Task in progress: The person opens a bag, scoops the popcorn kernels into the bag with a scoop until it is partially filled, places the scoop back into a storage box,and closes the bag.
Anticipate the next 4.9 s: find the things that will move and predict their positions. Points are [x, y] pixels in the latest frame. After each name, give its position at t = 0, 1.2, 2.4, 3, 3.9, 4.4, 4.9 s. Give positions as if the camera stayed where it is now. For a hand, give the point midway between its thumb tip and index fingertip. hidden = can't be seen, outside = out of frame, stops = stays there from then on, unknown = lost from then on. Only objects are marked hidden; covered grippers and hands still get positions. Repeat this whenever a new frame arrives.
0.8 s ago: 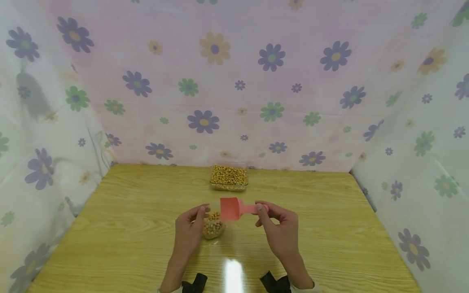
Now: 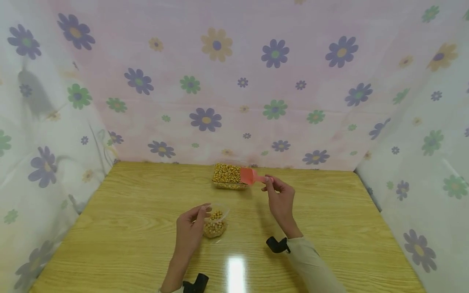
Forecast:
pink plastic scoop: [251, 177] [240, 176] [241, 175] [239, 183] [240, 197] [237, 205] [236, 213]
right hand: [260, 177] [250, 173] [255, 179] [256, 187] [258, 201] [257, 206] [256, 211]

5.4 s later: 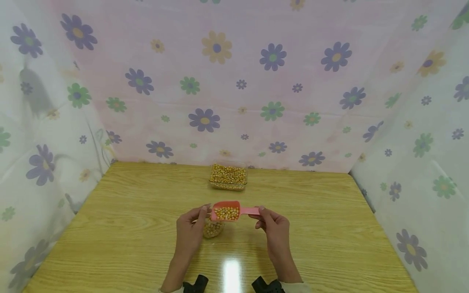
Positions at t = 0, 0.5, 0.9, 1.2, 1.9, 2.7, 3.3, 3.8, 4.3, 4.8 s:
pink plastic scoop: [232, 212] [231, 211] [229, 210] [228, 210] [227, 211] [227, 213] [249, 199] [257, 170] [245, 172] [238, 177]
right hand: [252, 207] [249, 205] [246, 203] [245, 203] [238, 203] [228, 210] [266, 194] [265, 167] [245, 167] [247, 171]

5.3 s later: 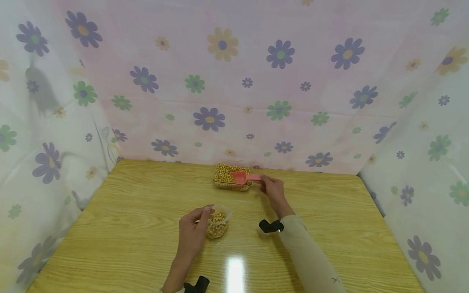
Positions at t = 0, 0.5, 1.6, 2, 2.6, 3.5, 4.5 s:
pink plastic scoop: [244, 177] [245, 177] [244, 182] [240, 190] [239, 201] [237, 217] [237, 211]
right hand: [255, 176] [257, 180] [259, 188] [256, 196] [259, 200] [255, 207] [257, 202]

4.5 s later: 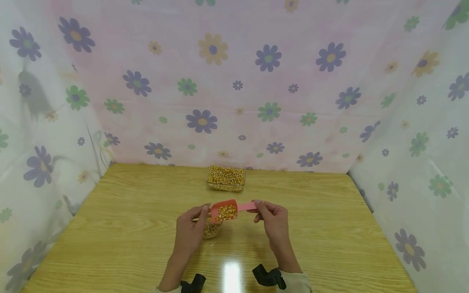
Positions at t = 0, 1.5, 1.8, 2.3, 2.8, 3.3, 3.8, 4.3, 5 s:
pink plastic scoop: [230, 210] [227, 209] [228, 208] [233, 200] [245, 175] [236, 175] [233, 176] stops
right hand: [249, 201] [239, 201] [235, 200] [244, 192] [257, 171] [243, 171] [241, 172] [244, 176] [245, 178]

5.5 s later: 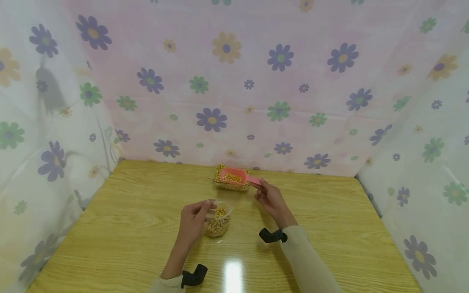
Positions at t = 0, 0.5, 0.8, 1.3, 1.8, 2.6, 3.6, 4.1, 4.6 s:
pink plastic scoop: [238, 177] [237, 186] [235, 193] [234, 205] [237, 203] [233, 203] [241, 190] [252, 174] [244, 177]
right hand: [254, 179] [254, 184] [253, 188] [252, 198] [255, 198] [250, 193] [261, 182] [268, 173] [257, 172]

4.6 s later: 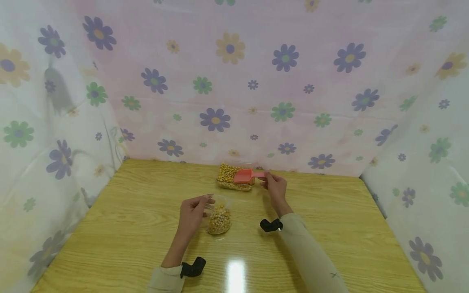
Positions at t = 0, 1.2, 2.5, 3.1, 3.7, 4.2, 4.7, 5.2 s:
clear zip bag of popcorn kernels: [219, 216] [220, 217] [219, 218] [223, 210] [232, 202] stops
left hand: [206, 199] [207, 197] [204, 207] [209, 200] [217, 189] stops
right hand: [260, 172] [258, 177] [226, 205] [234, 197] [244, 189] stops

